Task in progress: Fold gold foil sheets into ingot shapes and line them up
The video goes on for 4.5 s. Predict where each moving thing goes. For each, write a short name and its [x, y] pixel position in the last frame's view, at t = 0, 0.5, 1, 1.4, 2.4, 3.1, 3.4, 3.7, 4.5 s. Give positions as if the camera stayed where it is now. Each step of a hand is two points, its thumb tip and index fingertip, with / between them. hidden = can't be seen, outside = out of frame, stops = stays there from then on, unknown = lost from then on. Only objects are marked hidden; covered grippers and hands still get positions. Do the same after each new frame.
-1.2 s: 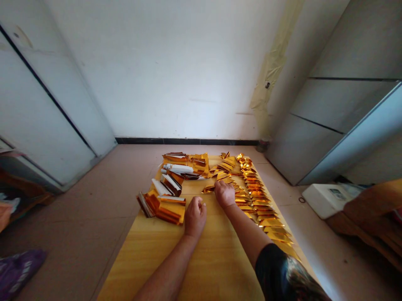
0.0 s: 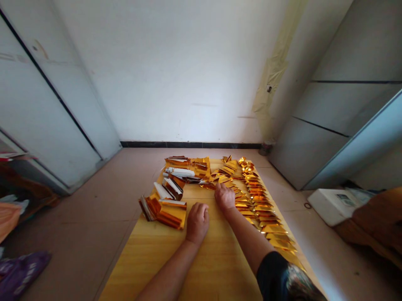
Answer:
left hand: [204, 211]/[209, 210] [202, 186]/[206, 187] [199, 190]/[204, 190] [199, 187]/[204, 186] [204, 222]/[211, 213] [180, 221]/[183, 216] [177, 231]/[181, 218] [176, 228]/[183, 225] [179, 227]/[184, 223]
right hand: [218, 189]/[217, 189] [216, 187]/[214, 188] [213, 185]/[213, 185] [211, 181]/[211, 182] [213, 183]/[212, 183] [207, 213]/[205, 215] stops

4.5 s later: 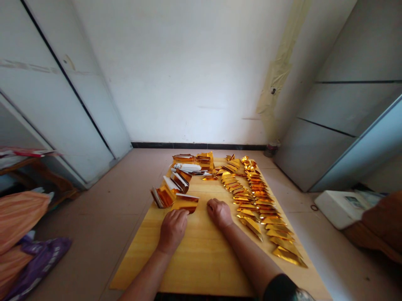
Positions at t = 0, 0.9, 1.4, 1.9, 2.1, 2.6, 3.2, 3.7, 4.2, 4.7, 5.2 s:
gold foil sheet with white back: [185, 205] [196, 209] [205, 225] [202, 224] [204, 224] [207, 232] [207, 230] [206, 230] [209, 222] [208, 221] [206, 218]
left hand: [185, 215]/[189, 213] [189, 215]/[184, 214] [197, 230]/[196, 217] [195, 215]/[195, 199] [198, 211]/[198, 198] [199, 221]/[209, 217] [203, 223]/[210, 223] [192, 244]/[207, 232] [201, 219]/[204, 214] [199, 214]/[199, 204] [198, 212]/[198, 204]
right hand: [210, 206]/[209, 208] [206, 203]/[210, 192] [210, 213]/[206, 201] [206, 217]/[208, 198] [211, 223]/[209, 207] [222, 230]/[214, 219] [212, 243]/[208, 235] [214, 239]/[210, 235] [217, 220]/[215, 221] [211, 216]/[213, 216] [215, 216]/[214, 207]

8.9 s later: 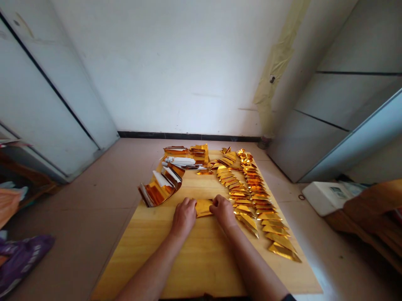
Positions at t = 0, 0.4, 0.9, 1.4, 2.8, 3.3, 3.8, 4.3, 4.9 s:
left hand: [192, 206]/[196, 204] [193, 206]/[195, 205] [193, 210]/[195, 203] [194, 214]/[196, 203] [190, 210]/[197, 199] [190, 210]/[191, 196] [191, 209]/[191, 198] [192, 207]/[193, 201] [199, 205]/[196, 205]
right hand: [215, 208]/[214, 207] [216, 208]/[215, 208] [213, 205]/[212, 207] [213, 207]/[212, 209] [209, 225]/[208, 208] [206, 202]/[205, 192] [209, 203]/[207, 203] [207, 203]/[203, 205] [206, 202]/[207, 205]

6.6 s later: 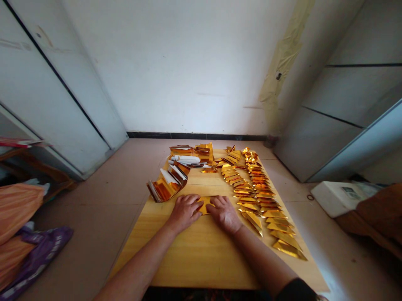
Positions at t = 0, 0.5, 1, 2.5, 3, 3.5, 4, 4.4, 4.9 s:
left hand: [200, 212]/[204, 204] [198, 212]/[204, 204] [198, 215]/[204, 204] [198, 202]/[200, 203] [198, 200]/[196, 201] [199, 200]/[196, 202] [199, 199]/[196, 200] [202, 200]/[202, 203] [198, 204]/[203, 203]
right hand: [208, 210]/[207, 209] [212, 219]/[213, 220] [216, 213]/[217, 216] [216, 200]/[213, 202] [214, 197]/[215, 198] [215, 197]/[215, 197] [215, 197]/[215, 198] [212, 201]/[211, 201] [213, 200]/[213, 203]

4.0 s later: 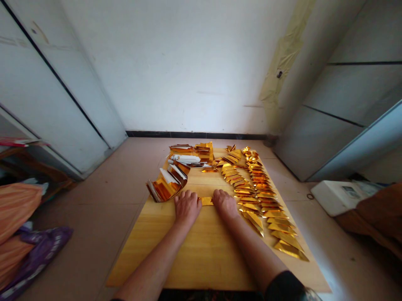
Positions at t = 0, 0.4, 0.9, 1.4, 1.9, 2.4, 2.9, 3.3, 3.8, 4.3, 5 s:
left hand: [199, 199]/[196, 199] [202, 200]/[202, 203] [199, 204]/[204, 203] [199, 203]/[203, 202] [198, 203]/[203, 202] [201, 203]/[203, 202] [194, 204]/[203, 201] [194, 205]/[203, 201] [197, 205]/[201, 194] [197, 203]/[201, 197] [197, 204]/[200, 204]
right hand: [216, 197]/[216, 197] [212, 200]/[212, 201] [214, 200]/[214, 203] [207, 202]/[213, 200] [217, 201]/[214, 200] [222, 200]/[216, 203] [222, 200]/[216, 203] [222, 200]/[216, 197] [221, 202]/[216, 199] [220, 202]/[215, 200] [214, 203]/[212, 206]

